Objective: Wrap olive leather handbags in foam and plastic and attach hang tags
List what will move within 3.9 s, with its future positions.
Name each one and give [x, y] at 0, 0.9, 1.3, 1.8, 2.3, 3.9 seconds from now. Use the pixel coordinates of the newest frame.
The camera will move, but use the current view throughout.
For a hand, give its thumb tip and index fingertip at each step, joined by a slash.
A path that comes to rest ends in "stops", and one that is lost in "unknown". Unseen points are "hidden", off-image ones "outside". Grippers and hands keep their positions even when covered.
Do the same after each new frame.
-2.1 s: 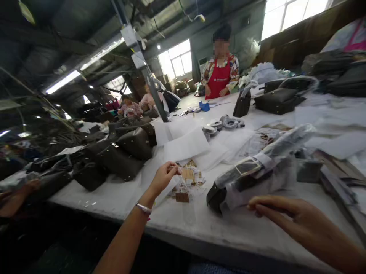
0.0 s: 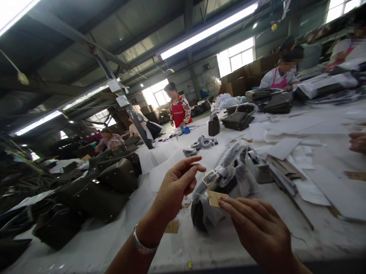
hang tag with string loop: [217, 199] [247, 227] [215, 196] [214, 201] [209, 214] [190, 196]
olive handbag wrapped in foam and plastic: [223, 186] [223, 186] [223, 186] [223, 186] [213, 190] [214, 194]
left hand: [199, 167]/[202, 158] [196, 174]/[198, 169] [203, 191]/[206, 186] [179, 182]/[181, 187] [192, 187]/[197, 182] [183, 199]/[180, 194]
right hand: [235, 213]/[221, 204] [225, 200]/[221, 204] [207, 192]/[206, 201] [213, 205]/[211, 197] [208, 211]/[198, 210] [204, 189]/[196, 179]

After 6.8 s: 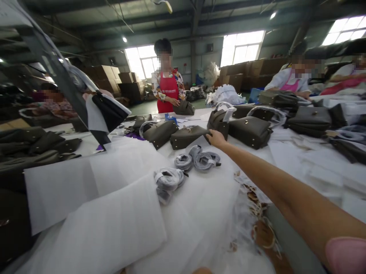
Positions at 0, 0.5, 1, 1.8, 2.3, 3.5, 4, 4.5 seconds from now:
olive leather handbag with gold clasp: [189, 137] [189, 137] [217, 104] hidden hidden hidden hidden hidden
right hand: [205, 135]/[206, 132] [201, 129]/[204, 129] [255, 69]/[253, 73] unknown

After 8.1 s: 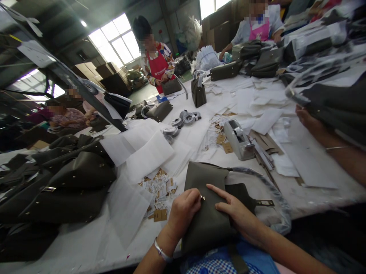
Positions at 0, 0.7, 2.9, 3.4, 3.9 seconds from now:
olive leather handbag with gold clasp: [207, 207] [208, 205] [240, 186] [217, 193] [202, 197]
left hand: [199, 198]/[202, 199] [177, 184]/[175, 178] unknown
right hand: [215, 206]/[207, 185] [214, 203]/[208, 186] [319, 118]/[328, 85] unknown

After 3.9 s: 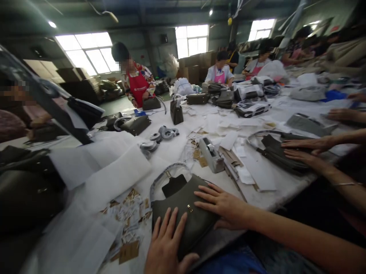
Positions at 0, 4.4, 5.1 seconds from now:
olive leather handbag with gold clasp: [184, 213] [217, 189] [217, 189]
right hand: [216, 231]/[196, 204] [175, 179]/[175, 177] [175, 179]/[174, 176]

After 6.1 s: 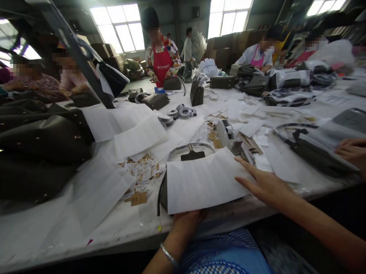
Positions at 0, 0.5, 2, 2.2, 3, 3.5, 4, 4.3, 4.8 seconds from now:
olive leather handbag with gold clasp: [197, 190] [195, 190] [196, 166] [195, 186] [196, 187] [201, 180] stops
white foam sheet: [207, 181] [207, 179] [196, 169] [194, 180] [194, 179] [198, 178] [200, 175] stops
left hand: [206, 209]/[205, 197] [208, 209]/[208, 196] [229, 180]/[240, 176] [201, 205]/[205, 202] [205, 209]/[206, 197] [208, 205]/[212, 198] [197, 189]/[199, 176] stops
right hand: [238, 176]/[237, 158] [219, 199]/[203, 187] [203, 189]/[195, 183] [204, 191]/[194, 182] [203, 190]/[192, 183] [203, 190]/[193, 182] [207, 187]/[202, 184] [208, 187]/[203, 186] [210, 187]/[202, 188]

